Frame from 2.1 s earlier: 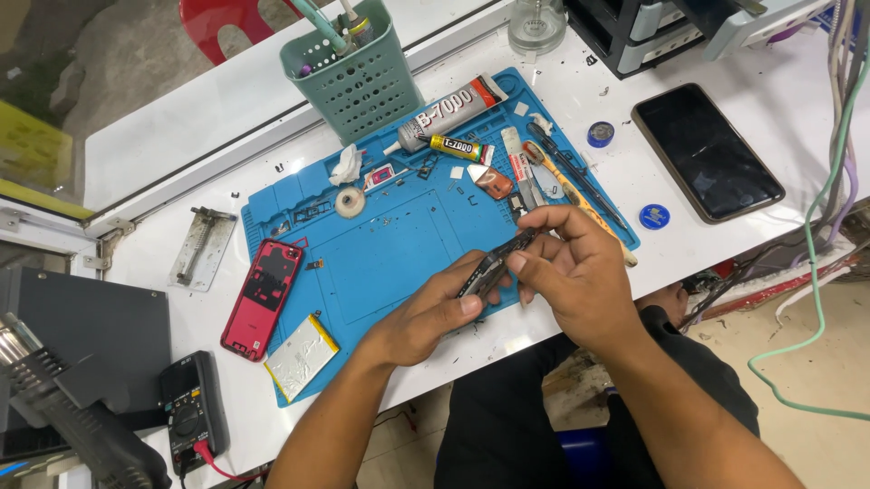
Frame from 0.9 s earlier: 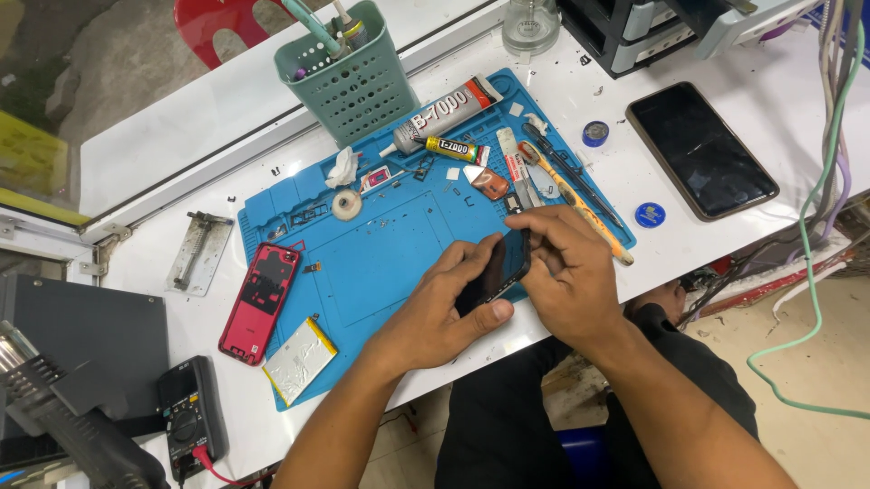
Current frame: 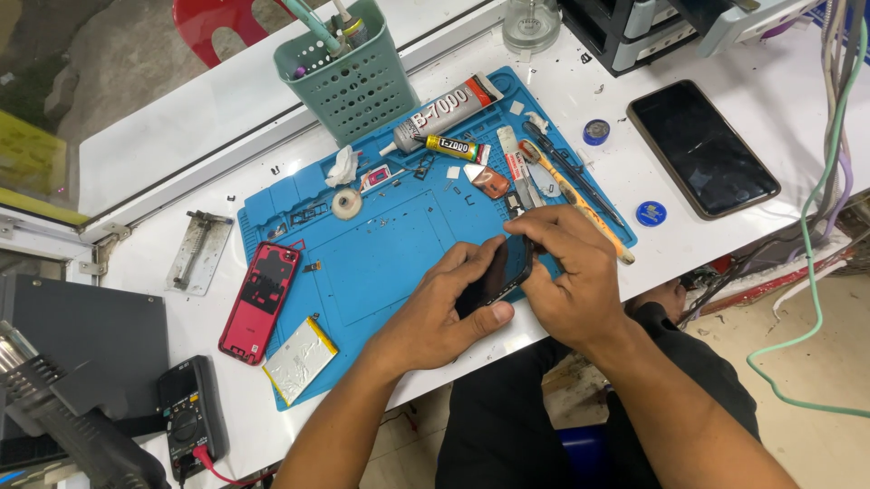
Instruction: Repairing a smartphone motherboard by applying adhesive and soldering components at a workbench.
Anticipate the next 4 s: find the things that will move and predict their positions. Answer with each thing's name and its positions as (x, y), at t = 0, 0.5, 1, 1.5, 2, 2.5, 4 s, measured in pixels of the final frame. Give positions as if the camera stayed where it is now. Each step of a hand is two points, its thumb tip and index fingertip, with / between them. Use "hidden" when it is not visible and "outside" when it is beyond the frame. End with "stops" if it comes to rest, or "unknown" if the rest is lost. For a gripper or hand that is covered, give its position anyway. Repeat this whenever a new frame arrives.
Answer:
opened smartphone chassis with screen: (496, 276) (499, 277) (494, 269) (471, 282) (458, 279) (422, 274) (433, 276)
small phone motherboard: hidden hidden (519, 247) (519, 242) (518, 232) (553, 217) (522, 261)
left hand: (512, 310)/(503, 240) (512, 314)/(506, 242) (498, 296)/(516, 242) (466, 276)/(501, 302) (451, 243)/(504, 275) (428, 255)/(441, 256) (453, 311)/(456, 239)
right hand: (528, 244)/(503, 222) (539, 252)/(505, 224) (533, 254)/(510, 206) (529, 254)/(513, 208) (537, 245)/(527, 203) (564, 222)/(547, 189) (539, 259)/(518, 231)

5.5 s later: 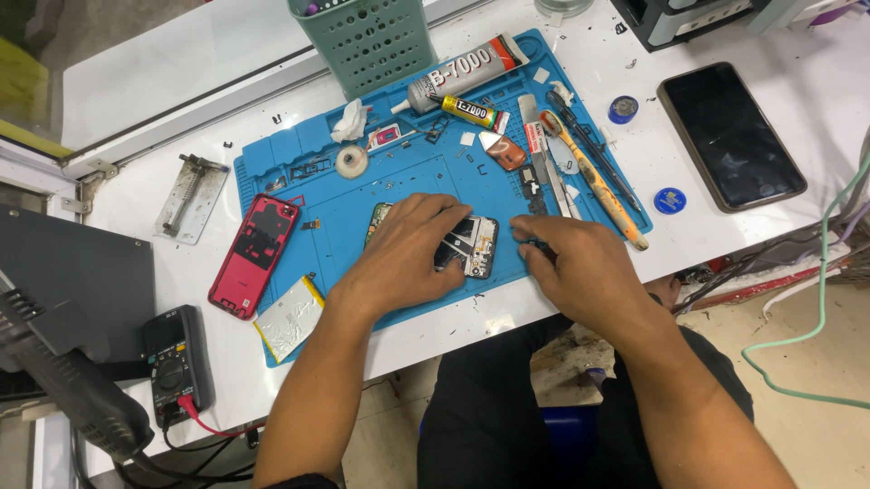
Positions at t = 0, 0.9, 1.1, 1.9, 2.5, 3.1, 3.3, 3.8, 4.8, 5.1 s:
flux syringe with teal plunger: outside outside outside outside (414, 123) (402, 179) (404, 179) (410, 180) stops
left hand: (454, 264)/(468, 211) (439, 216)/(442, 200) (442, 209)/(442, 189) outside (365, 94)/(408, 94) (331, 129)/(398, 183) (337, 131)/(401, 185) (336, 139)/(402, 184) stops
right hand: (531, 243)/(516, 217) (521, 231)/(511, 224) (509, 235)/(499, 230) (524, 232)/(519, 224) (571, 198)/(566, 191) (572, 196)/(566, 188) (564, 198)/(560, 190) stops

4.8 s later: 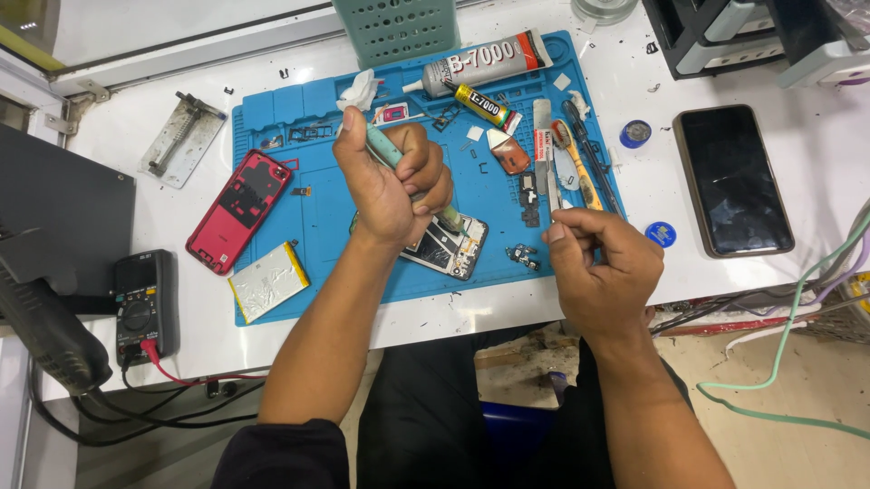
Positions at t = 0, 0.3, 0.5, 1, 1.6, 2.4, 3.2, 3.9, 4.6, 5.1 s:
left hand: (339, 115)/(400, 173) (340, 116)/(403, 174) (341, 118)/(404, 176) (342, 117)/(403, 178) (347, 122)/(409, 181) (357, 124)/(414, 186) (358, 124)/(414, 187) (359, 125)/(415, 187) (358, 127)/(415, 189) (350, 114)/(406, 182)

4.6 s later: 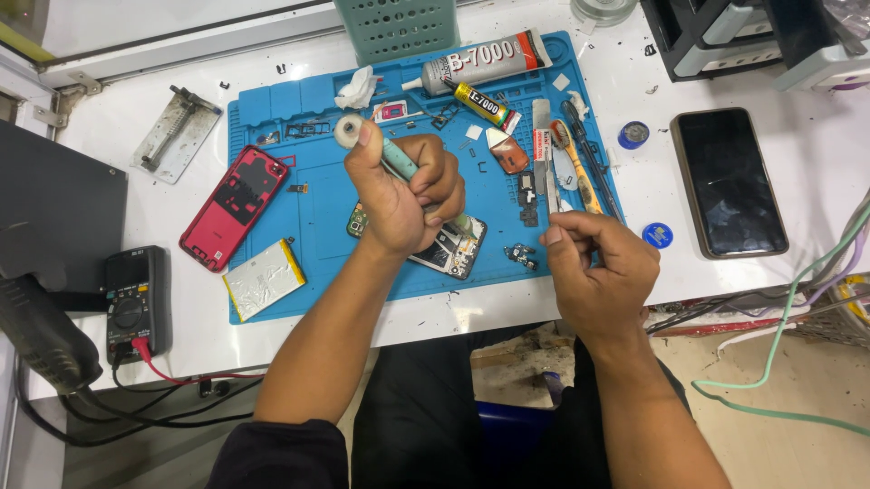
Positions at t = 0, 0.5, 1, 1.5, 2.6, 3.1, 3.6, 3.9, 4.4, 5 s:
left hand: (358, 123)/(415, 187) (351, 110)/(406, 180) (358, 108)/(410, 179) (365, 114)/(413, 186) (371, 119)/(417, 192) (375, 120)/(420, 195) (378, 122)/(420, 196) (375, 122)/(418, 196) (374, 120)/(416, 197) (392, 123)/(421, 201)

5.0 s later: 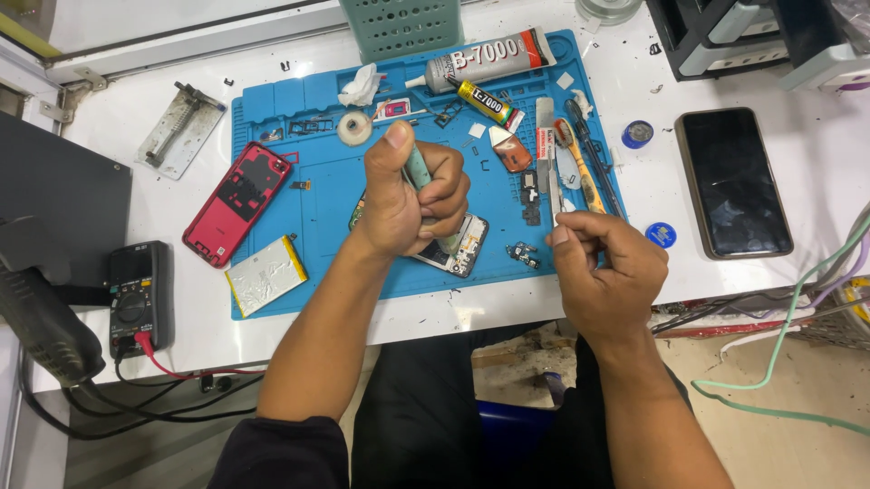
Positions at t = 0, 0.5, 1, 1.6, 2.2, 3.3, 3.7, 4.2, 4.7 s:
flux syringe with teal plunger: (426, 185) (426, 188) (425, 187) (427, 188) (427, 188) (429, 190) (428, 189) (428, 188) (387, 159)
left hand: (395, 120)/(424, 199) (399, 124)/(426, 201) (395, 122)/(425, 200) (398, 125)/(427, 202) (399, 126)/(426, 203) (403, 129)/(429, 207) (401, 128)/(428, 206) (401, 128)/(428, 206) (288, 108)/(384, 161)

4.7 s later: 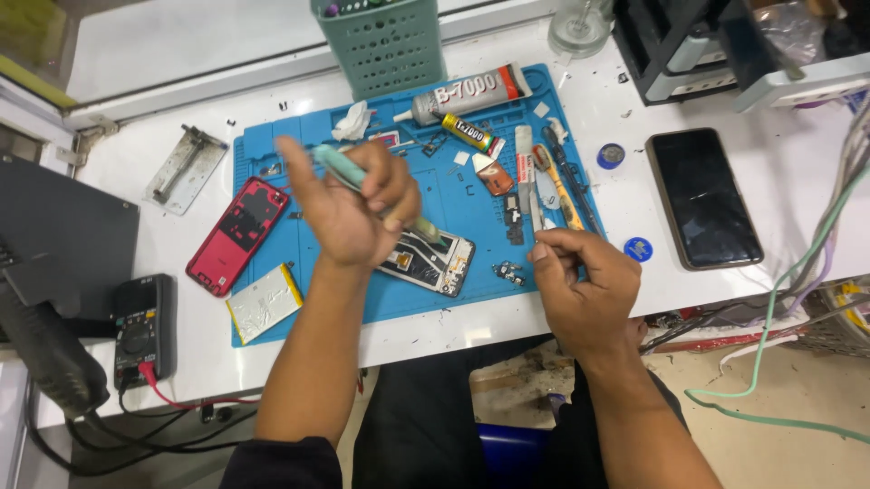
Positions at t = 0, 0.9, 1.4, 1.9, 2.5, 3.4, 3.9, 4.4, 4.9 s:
flux syringe with teal plunger: (372, 190) outside outside stops
green and black soldering iron: hidden hidden hidden hidden hidden hidden hidden outside (555, 332)
left hand: (281, 150)/(369, 193) outside outside (379, 365)/(366, 337) (342, 340)/(336, 339) unknown
right hand: (545, 240)/(537, 233) (559, 246)/(555, 235) (565, 244)/(562, 233) (637, 326)/(632, 361) (607, 304)/(621, 300) (592, 274)/(619, 258) (587, 317)/(627, 284) (576, 344)/(613, 305) (547, 350)/(547, 342)

